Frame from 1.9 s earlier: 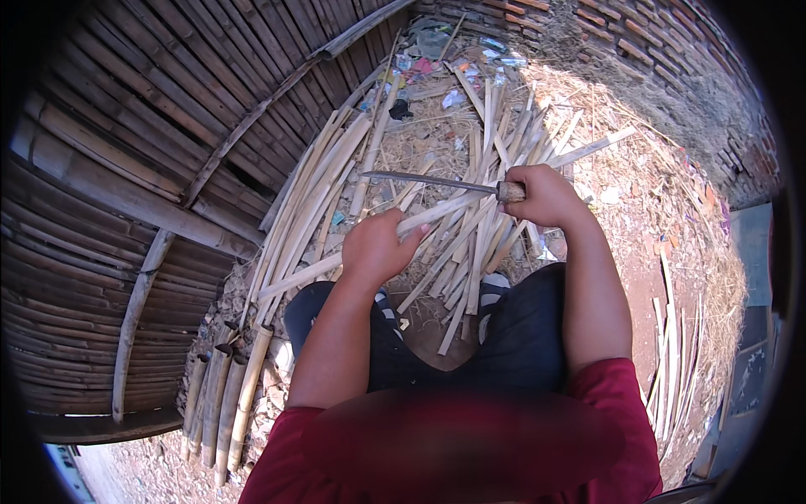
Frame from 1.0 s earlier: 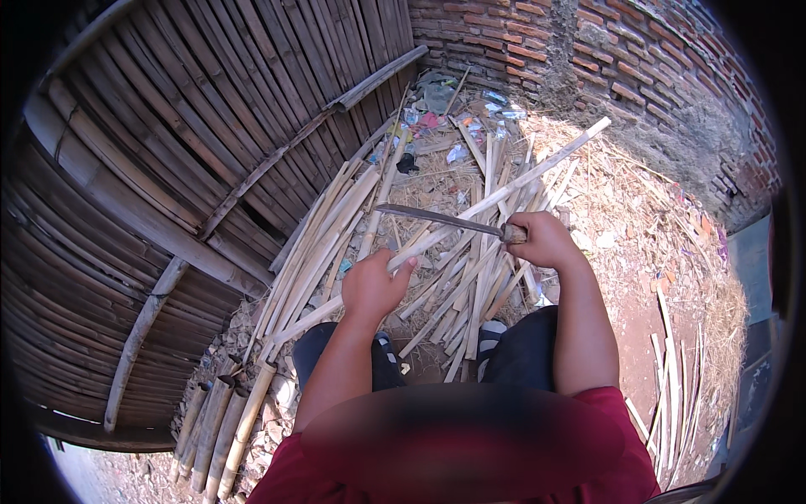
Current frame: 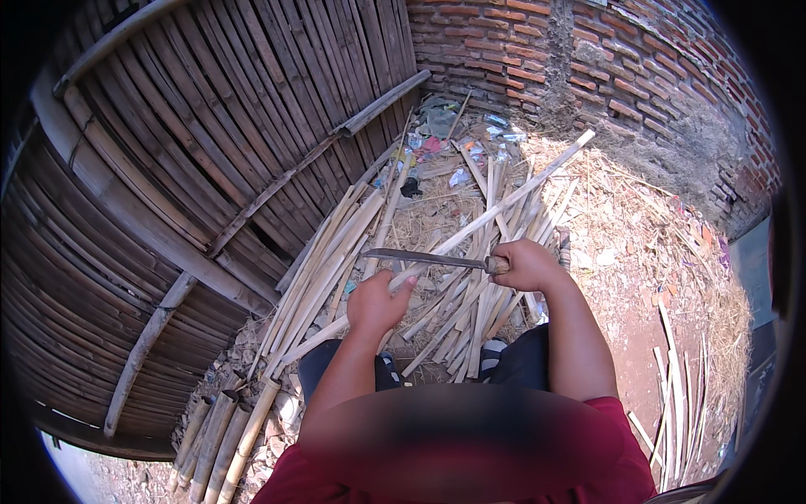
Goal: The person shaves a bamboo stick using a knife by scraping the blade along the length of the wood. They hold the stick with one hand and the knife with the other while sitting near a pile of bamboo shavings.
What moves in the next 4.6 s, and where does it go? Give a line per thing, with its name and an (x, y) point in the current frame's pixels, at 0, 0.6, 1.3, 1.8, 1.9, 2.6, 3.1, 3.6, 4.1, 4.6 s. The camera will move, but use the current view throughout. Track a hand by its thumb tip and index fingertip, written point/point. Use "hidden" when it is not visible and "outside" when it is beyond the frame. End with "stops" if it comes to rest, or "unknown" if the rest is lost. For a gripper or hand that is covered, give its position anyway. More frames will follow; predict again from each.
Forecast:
long pale bamboo strip: (441, 251) (440, 250) (440, 253) (442, 257) (442, 259) (449, 277) (447, 276) (448, 277) (447, 283) (446, 289)
long knife with wooden handle: (441, 260) (444, 254) (462, 231) (463, 239) (462, 242) (459, 253) (458, 251) (457, 254) (450, 263) (444, 273)
left hand: (414, 280)/(394, 282) (415, 279)/(395, 282) (415, 280)/(393, 284) (419, 284)/(397, 286) (420, 285)/(398, 287) (429, 295)/(404, 298) (428, 294)/(405, 297) (428, 295)/(403, 298) (433, 301)/(406, 301) (440, 307)/(412, 304)
right hand: (499, 278)/(502, 263) (502, 277)/(503, 261) (507, 269)/(510, 250) (507, 275)/(509, 250) (506, 276)/(509, 251) (502, 282)/(509, 265) (502, 280)/(509, 265) (502, 281)/(509, 267) (498, 288)/(503, 270) (492, 294)/(494, 273)

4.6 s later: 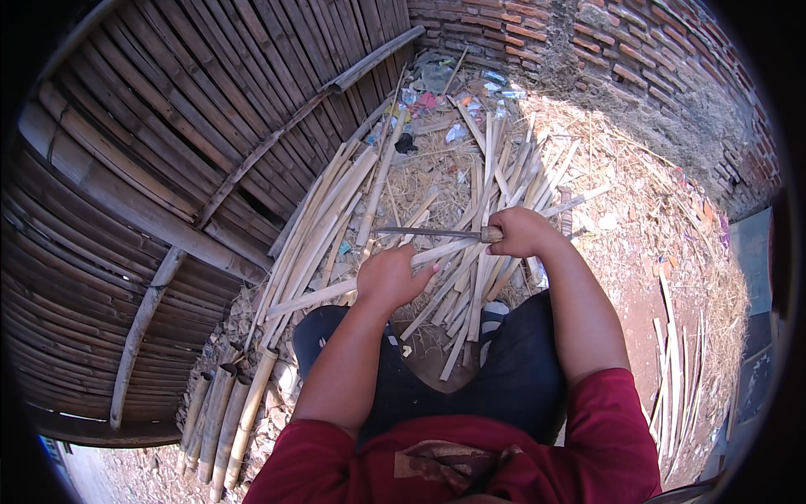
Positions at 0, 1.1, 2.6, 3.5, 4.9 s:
long pale bamboo strip: (443, 249) (439, 228) (443, 226) (443, 233) (443, 248)
long knife with wooden handle: (441, 232) (448, 210) (467, 182) (457, 200) (445, 225)
left hand: (437, 269)/(408, 265) (424, 257)/(394, 255) (424, 255)/(397, 252) (425, 260)/(397, 255) (435, 273)/(407, 265)
right hand: (493, 255)/(494, 233) (505, 235)/(506, 215) (519, 223)/(520, 206) (506, 234)/(511, 217) (496, 252)/(499, 231)

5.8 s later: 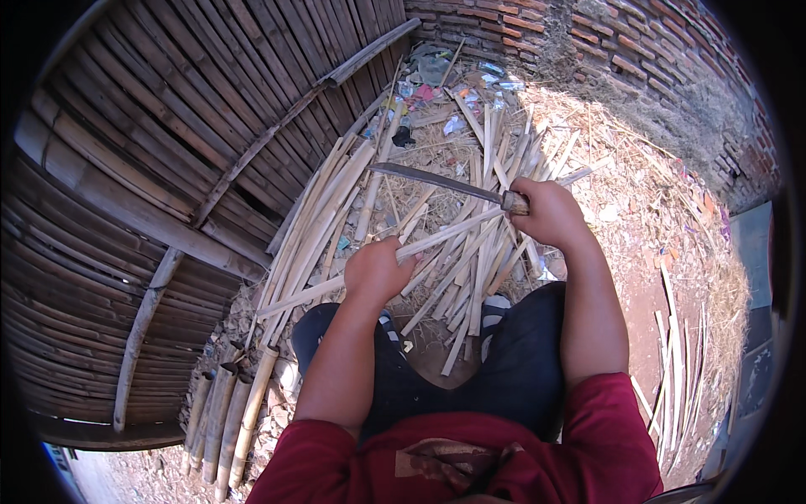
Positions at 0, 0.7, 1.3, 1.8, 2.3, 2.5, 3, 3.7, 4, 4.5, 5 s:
long pale bamboo strip: (441, 236) (427, 200) (431, 198) (430, 196) (437, 197) (437, 195) (435, 206) (436, 221) (436, 234) stops
long knife with wooden handle: (453, 185) (471, 151) (497, 145) (466, 154) (431, 209) (456, 178) (440, 196) (439, 208) (435, 216) (434, 215) (439, 221)
left hand: (420, 257)/(396, 255) (390, 243)/(369, 247) (395, 241)/(374, 246) (395, 241)/(375, 244) (397, 244)/(376, 245) (397, 243)/(377, 243) (399, 248)/(377, 248) (405, 253)/(383, 253) (410, 257)/(389, 252) stops
right hand: (515, 218)/(516, 198) (515, 203)/(521, 191) (522, 199)/(527, 182) (513, 208)/(517, 194) (497, 231)/(498, 214) (510, 219)/(511, 202) (499, 230)/(500, 209) (496, 236)/(499, 217) (493, 242)/(494, 221) (493, 242)/(493, 220) (491, 248)/(496, 227)

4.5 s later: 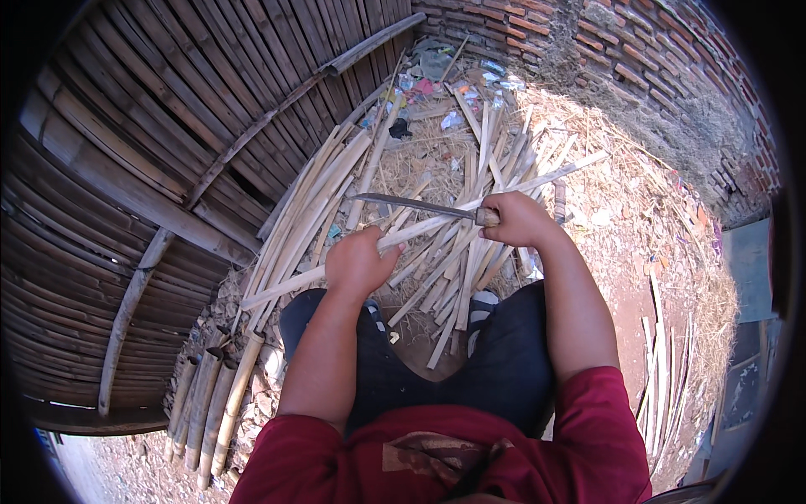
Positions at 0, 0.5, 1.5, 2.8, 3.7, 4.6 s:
long knife with wooden handle: (428, 207) (432, 213) (424, 223) (463, 168) (463, 168) (448, 193)
right hand: (485, 237)/(487, 216) (484, 243)/(489, 223) (478, 246)/(482, 224) (505, 213)/(508, 197) (507, 211)/(512, 195) (494, 228)/(501, 211)

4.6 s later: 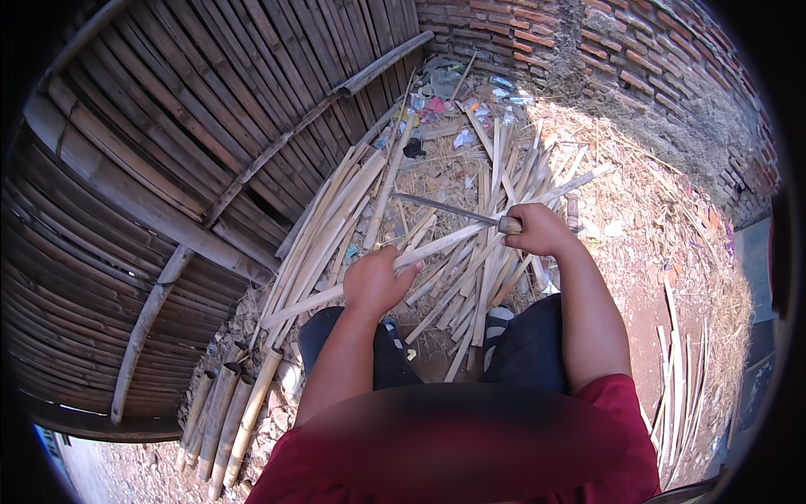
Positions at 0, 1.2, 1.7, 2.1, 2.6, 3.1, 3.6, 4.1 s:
long pale bamboo strip: (443, 243) (438, 278) (433, 258) (440, 230) (447, 222) (445, 223) (446, 217) (446, 216)
long knife with wooden handle: (461, 212) (448, 254) (454, 219) (458, 204) (460, 198) (471, 186) (524, 162) (455, 197)
left hand: (419, 266)/(396, 263) (432, 292)/(406, 286) (419, 274)/(396, 272) (412, 257)/(388, 259) stops
right hand: (507, 244)/(513, 227) (490, 271)/(490, 247) (507, 247)/(503, 226) (515, 234)/(512, 213) (513, 234)/(514, 217) (517, 230)/(518, 214) (534, 208)/(540, 197) (512, 232)/(513, 219)

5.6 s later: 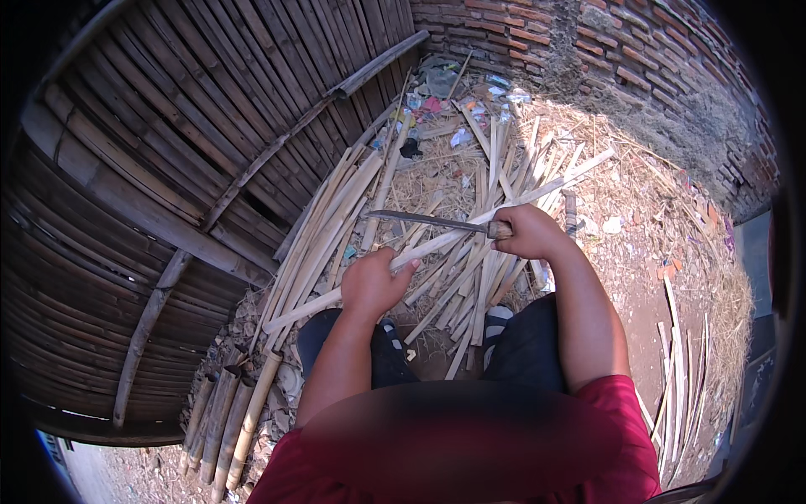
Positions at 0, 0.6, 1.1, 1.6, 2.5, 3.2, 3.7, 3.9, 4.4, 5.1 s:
long pale bamboo strip: (441, 241) (440, 249) (441, 249) (441, 249) (438, 259) (435, 272) (441, 241) (445, 242) (447, 232) (445, 224)
long knife with wooden handle: (441, 222) (442, 227) (444, 231) (443, 233) (443, 242) (440, 257) (475, 203) (450, 220) (446, 217) (449, 208)
left hand: (417, 264)/(393, 265) (421, 270)/(397, 270) (422, 271)/(397, 268) (421, 271)/(397, 264) (424, 276)/(398, 277) (431, 286)/(405, 281) (417, 267)/(394, 269) (418, 268)/(393, 266) (415, 261)/(389, 263) (412, 258)/(389, 257)

